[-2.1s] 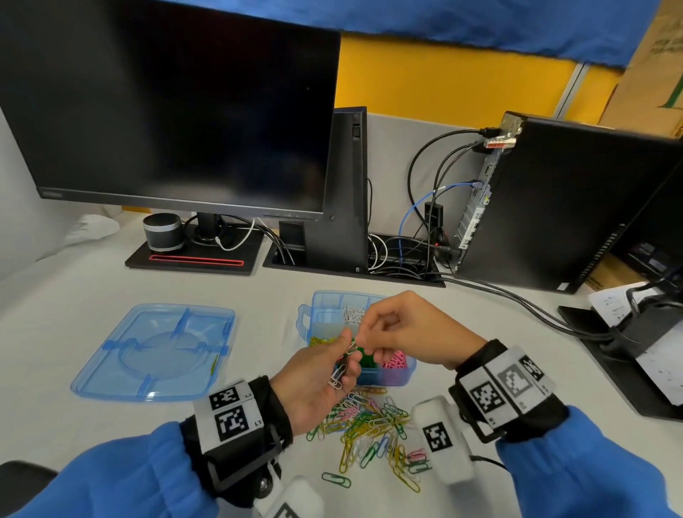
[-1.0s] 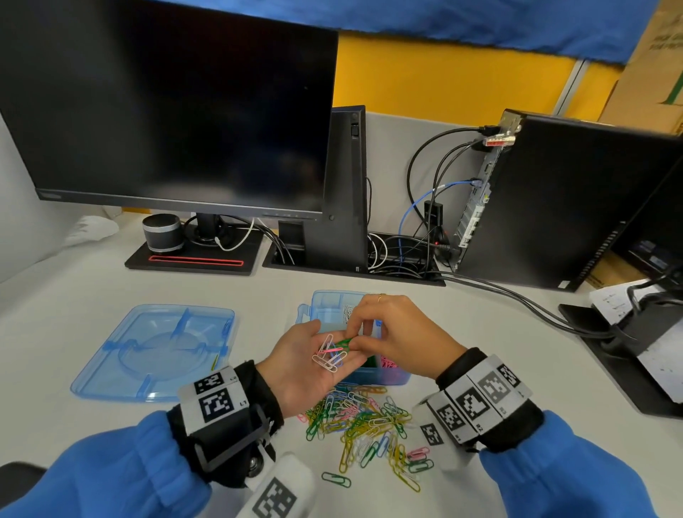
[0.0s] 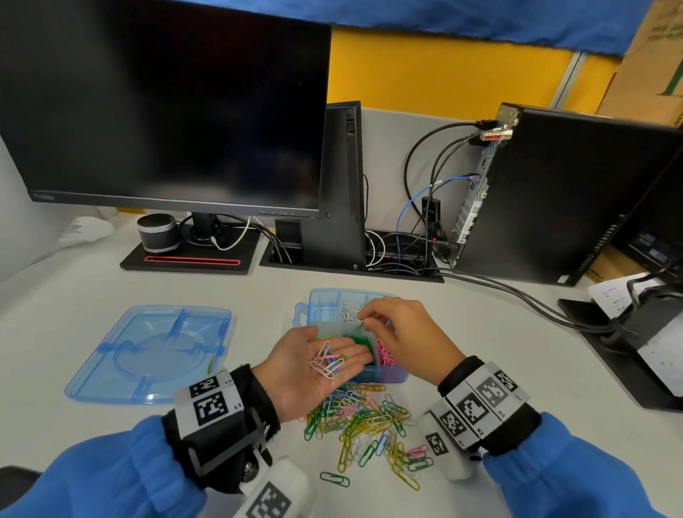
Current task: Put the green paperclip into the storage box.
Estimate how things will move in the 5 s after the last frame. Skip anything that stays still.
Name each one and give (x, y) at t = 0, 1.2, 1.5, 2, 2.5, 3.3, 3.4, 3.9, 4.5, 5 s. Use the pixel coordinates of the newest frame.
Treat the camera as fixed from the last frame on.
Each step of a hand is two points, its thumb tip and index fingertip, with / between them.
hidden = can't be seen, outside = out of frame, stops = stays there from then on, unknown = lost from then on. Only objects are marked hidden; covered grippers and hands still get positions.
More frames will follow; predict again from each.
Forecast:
bunch of white, pink and blue paperclips: (327, 361) (335, 366) (340, 371) (331, 358) (325, 349) (324, 349) (321, 347) (329, 344) hidden hidden
left hand: (323, 327)/(357, 346) (325, 321)/(373, 343) (326, 322)/(378, 348) (323, 318)/(371, 336) (310, 306)/(362, 322) (310, 308)/(354, 325) (307, 304)/(350, 323) (334, 306)/(370, 332) (335, 315)/(338, 325) (322, 356)/(312, 357)
right hand: (366, 318)/(357, 317) (351, 332)/(337, 322) (341, 355)/(330, 352) (359, 325)/(348, 326) (336, 346)/(343, 351) (358, 289)/(358, 300) (351, 294)/(350, 301) (332, 346)/(329, 349) (401, 320)/(405, 331) (407, 319)/(407, 330)

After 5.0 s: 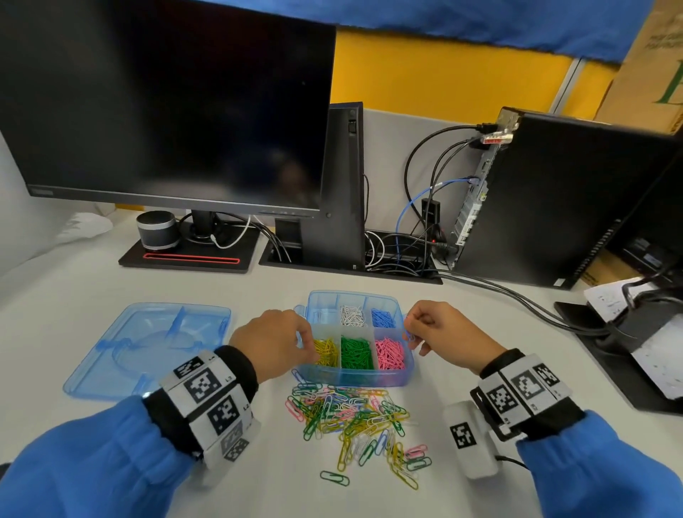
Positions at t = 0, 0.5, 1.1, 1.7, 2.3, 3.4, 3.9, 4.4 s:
bunch of white and yellow paperclips: hidden hidden hidden hidden hidden (372, 407) (366, 365) (344, 368)
left hand: (323, 355)/(312, 356) (321, 353)/(311, 354) (324, 356)/(312, 353) (325, 357)/(314, 352) (327, 362)/(313, 359) (328, 340)/(319, 343) (357, 327)/(404, 377) (338, 338)/(382, 356)
right hand: (407, 319)/(407, 330) (398, 317)/(397, 321) (317, 321)/(334, 307) (319, 311)/(335, 300) (385, 333)/(378, 331) (373, 410)/(366, 406) (372, 373)/(364, 362) (368, 358)/(355, 352)

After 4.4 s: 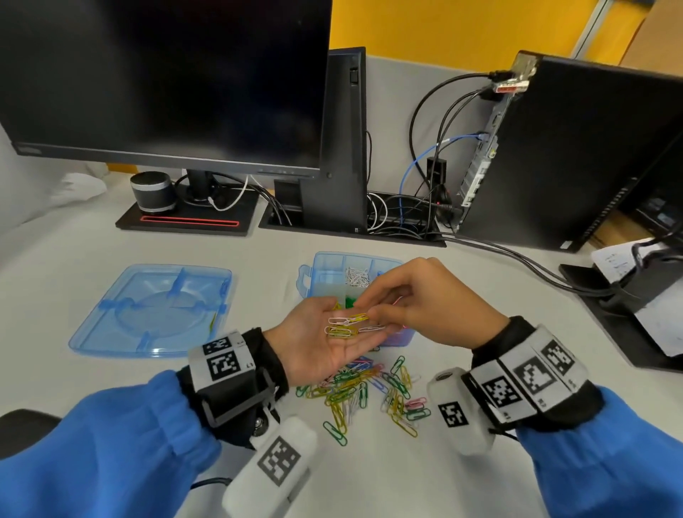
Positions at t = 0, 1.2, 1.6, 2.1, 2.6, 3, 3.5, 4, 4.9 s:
bunch of white and yellow paperclips: (346, 326) (336, 324) (354, 335) (341, 323) (343, 334) (351, 334) (340, 322) (334, 323) (336, 293)
yellow paperclip: hidden (352, 321) (346, 272) hidden hidden hidden hidden hidden hidden
left hand: (340, 297)/(384, 313) (324, 281)/(378, 303) (323, 295)/(385, 329) (317, 276)/(380, 313) (326, 283)/(391, 319) (321, 289)/(380, 326) (316, 276)/(376, 311) (316, 273)/(380, 305) (316, 246)/(379, 276)
right hand: (370, 314)/(357, 308) (340, 326)/(342, 327) (344, 275)/(342, 275) (358, 328)/(351, 320) (348, 336)/(349, 337) (344, 278)/(337, 274) (366, 319)/(368, 322) (338, 327)/(337, 322) (342, 294)/(340, 295)

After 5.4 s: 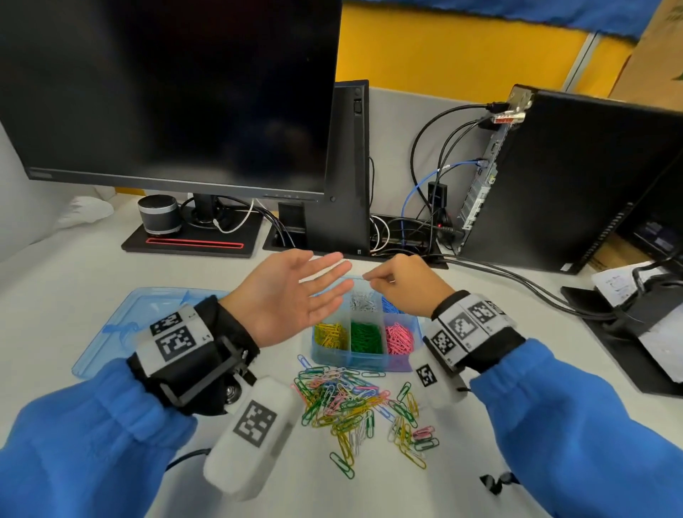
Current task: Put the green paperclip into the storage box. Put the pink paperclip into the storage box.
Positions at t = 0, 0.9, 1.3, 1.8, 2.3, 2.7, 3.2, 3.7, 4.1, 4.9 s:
bunch of pink, blue and green paperclips: hidden hidden hidden (383, 373) (390, 390) (408, 388) (428, 359) (428, 366) (434, 371) (436, 378)
white paperclip: hidden hidden hidden hidden (372, 378) (359, 322) hidden hidden hidden hidden
green paperclip: hidden hidden hidden hidden (389, 401) (408, 399) (426, 369) (423, 375) (426, 374) (431, 371)
left hand: (316, 255)/(343, 254) (346, 410)/(337, 373) (331, 384)/(335, 375) (381, 379)/(381, 370) (381, 378)/(385, 367) (365, 312)/(362, 310) (435, 326)/(421, 326) (419, 358)/(410, 358) (437, 376)/(426, 370) (431, 377)/(425, 371)
right hand: (373, 277)/(363, 276) (409, 382)/(403, 372) (388, 366)/(385, 372) (393, 338)/(341, 354) (408, 340)/(348, 345) (414, 339)/(365, 360) (469, 316)/(397, 323) (472, 316)/(389, 325) (465, 318)/(389, 329) (468, 320)/(391, 326)

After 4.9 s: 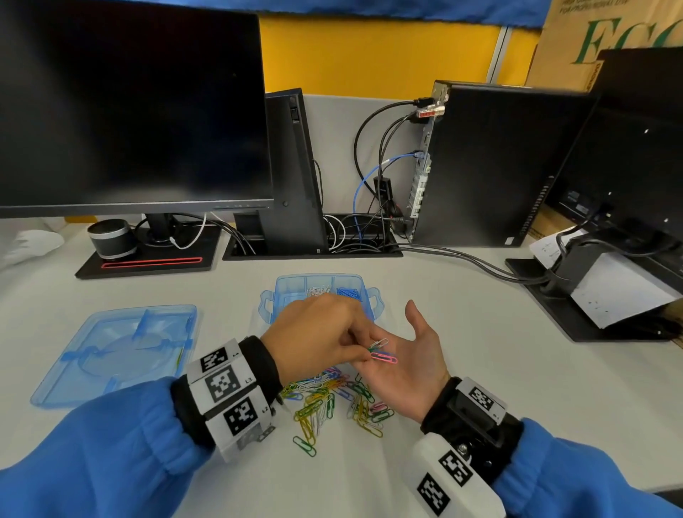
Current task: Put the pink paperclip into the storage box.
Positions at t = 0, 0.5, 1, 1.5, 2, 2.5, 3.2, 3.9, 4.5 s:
bunch of pink, blue and green paperclips: (382, 354) (384, 351) (385, 350) (382, 351) (378, 339) (342, 297) (325, 285) hidden hidden
green paperclip: (375, 347) (358, 325) hidden hidden hidden hidden hidden hidden hidden
left hand: (374, 352)/(370, 348) (357, 323)/(353, 322) (332, 305)/(316, 310) (386, 355)/(383, 332) (378, 339)/(367, 341) (333, 292)/(332, 298) (313, 287)/(315, 295) (331, 307)/(329, 303) (268, 402)/(273, 357)
right hand: (405, 297)/(338, 313) (404, 299)/(344, 319) (406, 300)/(348, 317) (406, 293)/(339, 309) (394, 298)/(340, 308) (345, 305)/(340, 298) (336, 275)/(331, 276) (373, 275)/(369, 274) (383, 431)/(368, 376)

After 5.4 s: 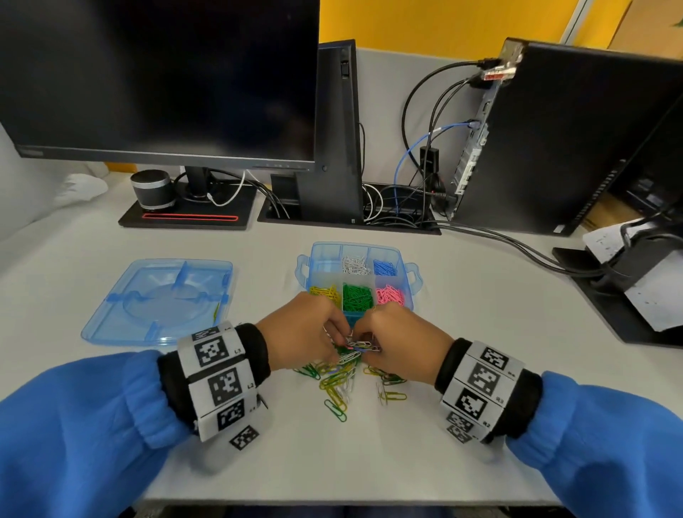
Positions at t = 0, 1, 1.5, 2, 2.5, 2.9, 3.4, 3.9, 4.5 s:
bunch of mixed-colour paperclips: (360, 345) (359, 322) (353, 326) (353, 319) (358, 338) (358, 335) (338, 311) stops
left hand: (338, 357)/(351, 334) (365, 305)/(397, 300) (361, 302)/(398, 304) (354, 291)/(390, 299) (357, 308)/(398, 322) (348, 303)/(396, 320) (324, 276)/(372, 288) (324, 272)/(376, 289) (327, 274)/(377, 291)
right hand: (356, 350)/(353, 344) (357, 313)/(348, 306) (358, 305)/(349, 301) (365, 298)/(366, 299) (380, 271)/(380, 279) (384, 242)/(378, 250) (357, 307)/(347, 295) (349, 299)/(351, 299) (340, 310)/(349, 306)

